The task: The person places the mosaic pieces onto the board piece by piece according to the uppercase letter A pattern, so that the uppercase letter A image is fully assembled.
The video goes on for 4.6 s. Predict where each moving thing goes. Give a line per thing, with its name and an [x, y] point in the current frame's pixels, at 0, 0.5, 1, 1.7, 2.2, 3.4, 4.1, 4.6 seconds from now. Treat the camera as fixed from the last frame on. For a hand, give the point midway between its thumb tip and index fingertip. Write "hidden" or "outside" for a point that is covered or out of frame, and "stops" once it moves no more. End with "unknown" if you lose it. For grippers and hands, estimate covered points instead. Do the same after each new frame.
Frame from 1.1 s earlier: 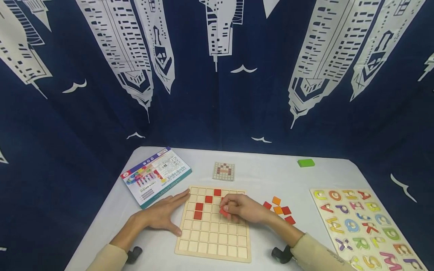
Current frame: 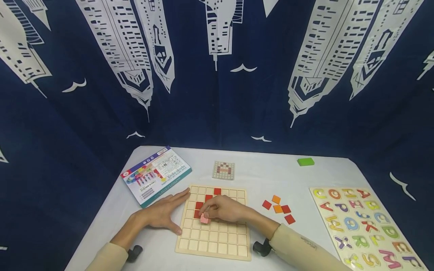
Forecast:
right hand: [206, 216] [206, 221] [204, 222] [204, 222] [204, 222] [205, 223] [230, 215] [247, 207]

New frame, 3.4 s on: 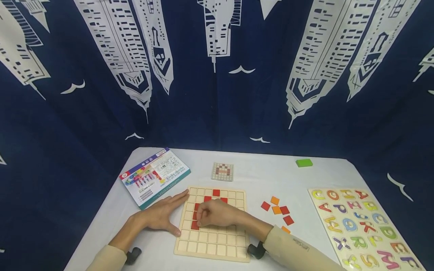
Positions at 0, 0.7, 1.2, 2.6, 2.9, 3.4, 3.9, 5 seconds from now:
red square mosaic tile: [265, 205] hidden hidden [265, 205] [264, 206] [261, 205] [258, 204] [252, 207]
right hand: [203, 224] [229, 216] [246, 209] [269, 205] [268, 205] [266, 204] [262, 202] [256, 204]

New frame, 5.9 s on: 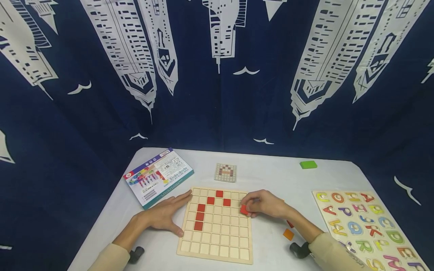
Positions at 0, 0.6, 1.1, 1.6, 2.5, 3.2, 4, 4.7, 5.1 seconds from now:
red square mosaic tile: [245, 210] [238, 209] [233, 208] [229, 208] stops
right hand: [250, 207] [243, 206] [237, 205] [233, 206] [231, 207] [231, 208] [231, 208] [236, 207] [238, 208]

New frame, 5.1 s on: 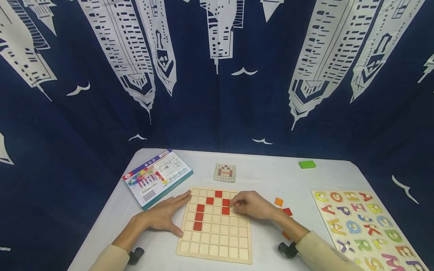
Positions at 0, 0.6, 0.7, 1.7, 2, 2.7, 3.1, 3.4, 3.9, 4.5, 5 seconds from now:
red square mosaic tile: [225, 211] [225, 211] [225, 211] [232, 211] stops
right hand: [237, 208] [229, 211] [229, 211] [235, 208] [237, 209] [237, 209] [237, 209] [238, 209] [249, 206] [281, 205] [290, 210]

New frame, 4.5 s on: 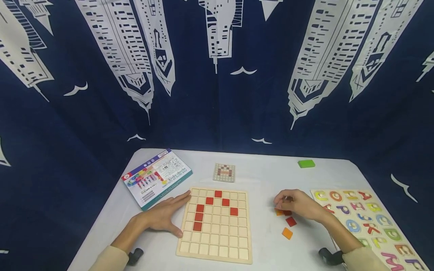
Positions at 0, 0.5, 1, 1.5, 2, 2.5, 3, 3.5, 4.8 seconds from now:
red square mosaic tile: [288, 213] [288, 213] [287, 211] [288, 211] [288, 208] [280, 205] [270, 209] [259, 212] [237, 218]
right hand: [280, 205] [290, 210] [291, 211] [291, 210] [289, 204] [284, 202] [273, 204] [262, 208] [239, 214]

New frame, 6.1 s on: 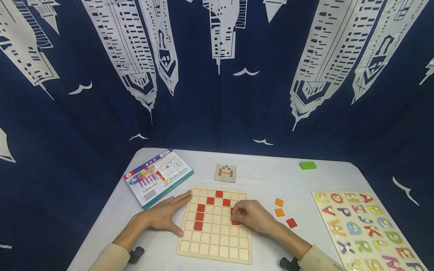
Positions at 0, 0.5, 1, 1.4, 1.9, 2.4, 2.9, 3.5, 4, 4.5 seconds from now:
right hand: [237, 218] [238, 219] [239, 220] [238, 220] [243, 220] [271, 217] [294, 217] [294, 222] [294, 223] [292, 217]

